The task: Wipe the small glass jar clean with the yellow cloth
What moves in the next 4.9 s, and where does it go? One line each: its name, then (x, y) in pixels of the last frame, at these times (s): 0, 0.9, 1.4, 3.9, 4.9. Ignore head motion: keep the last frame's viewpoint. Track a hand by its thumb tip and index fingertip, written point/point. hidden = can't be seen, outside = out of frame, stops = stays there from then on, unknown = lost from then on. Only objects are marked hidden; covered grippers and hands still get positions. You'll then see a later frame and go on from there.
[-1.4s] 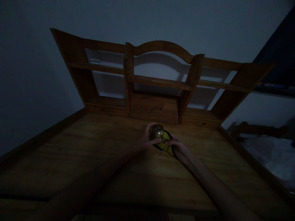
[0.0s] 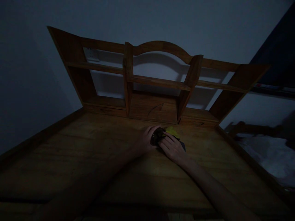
yellow and gray cloth: (172, 138) (169, 140) (167, 142) (165, 138) (164, 139)
left hand: (161, 145)/(161, 127) (153, 136)/(155, 125) (161, 144)/(158, 128) (158, 144)/(155, 129) (159, 146)/(157, 129)
right hand: (162, 145)/(157, 146) (160, 149)/(151, 139) (160, 147)/(156, 143) (158, 148)/(151, 139) (160, 142)/(162, 126)

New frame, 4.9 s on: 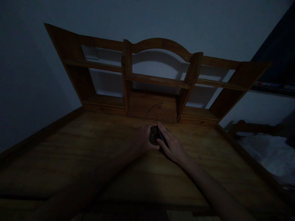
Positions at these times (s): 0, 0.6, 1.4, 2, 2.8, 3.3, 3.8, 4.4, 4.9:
left hand: (158, 144)/(156, 127) (156, 139)/(150, 123) (159, 145)/(155, 127) (161, 152)/(160, 131) unknown
right hand: (159, 141)/(160, 124) (160, 141)/(159, 126) (163, 139)/(160, 126) (159, 144)/(153, 131) (159, 147)/(149, 136) (164, 139)/(160, 126) (157, 145)/(157, 127) (152, 152)/(150, 133) (158, 144)/(159, 126)

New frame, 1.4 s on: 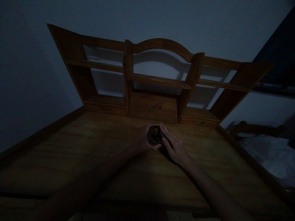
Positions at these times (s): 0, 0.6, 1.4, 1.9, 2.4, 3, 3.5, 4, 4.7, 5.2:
yellow and gray cloth: (165, 141) (168, 138) (165, 136) (164, 133) (163, 136) (164, 135) (162, 136) (165, 136) (167, 135) (164, 135)
left hand: (160, 146)/(156, 127) (161, 152)/(160, 131) unknown
right hand: (164, 140)/(161, 126) (159, 145)/(154, 131) (160, 147)/(150, 137) (164, 139)/(161, 126) (157, 145)/(158, 127) (152, 152)/(151, 133) (159, 144)/(160, 126) (150, 155)/(151, 132) (155, 150)/(156, 129) (152, 154)/(153, 131)

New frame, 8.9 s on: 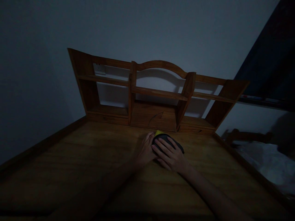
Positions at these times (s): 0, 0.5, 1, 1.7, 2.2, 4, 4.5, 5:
left hand: (158, 147)/(156, 134) (157, 148)/(156, 134) (160, 151)/(158, 136) (157, 150)/(159, 138) (156, 145)/(155, 134) (150, 147)/(152, 141) (160, 150)/(155, 138) (164, 148)/(157, 136)

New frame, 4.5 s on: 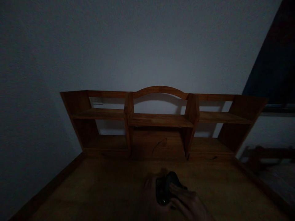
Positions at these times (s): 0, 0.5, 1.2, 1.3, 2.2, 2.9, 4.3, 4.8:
yellow and gray cloth: (174, 186) (174, 189) (173, 189) (173, 190) (173, 186) (174, 187) (178, 196) (179, 194)
right hand: (174, 203)/(168, 191) (176, 204)/(170, 196) (175, 202)/(168, 193) (176, 201)/(168, 193) (175, 197)/(168, 184) (176, 197)/(169, 188) unknown

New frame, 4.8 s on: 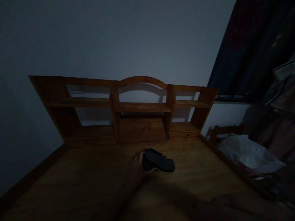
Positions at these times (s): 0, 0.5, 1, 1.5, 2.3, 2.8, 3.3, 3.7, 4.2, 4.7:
small glass jar: (147, 163) (146, 166) (147, 165) (147, 165) (145, 162) (142, 159) (143, 159) (143, 160) (143, 157) (140, 156)
yellow and gray cloth: (159, 161) (153, 155) (154, 157) (153, 156) (153, 154) (151, 155) (152, 157) (151, 157) (153, 163) (150, 166)
left hand: (153, 169)/(146, 154) (148, 166)/(146, 153) (150, 168)/(146, 153) (149, 167)/(143, 149) (147, 167)/(142, 152) (145, 164)/(140, 151) unknown

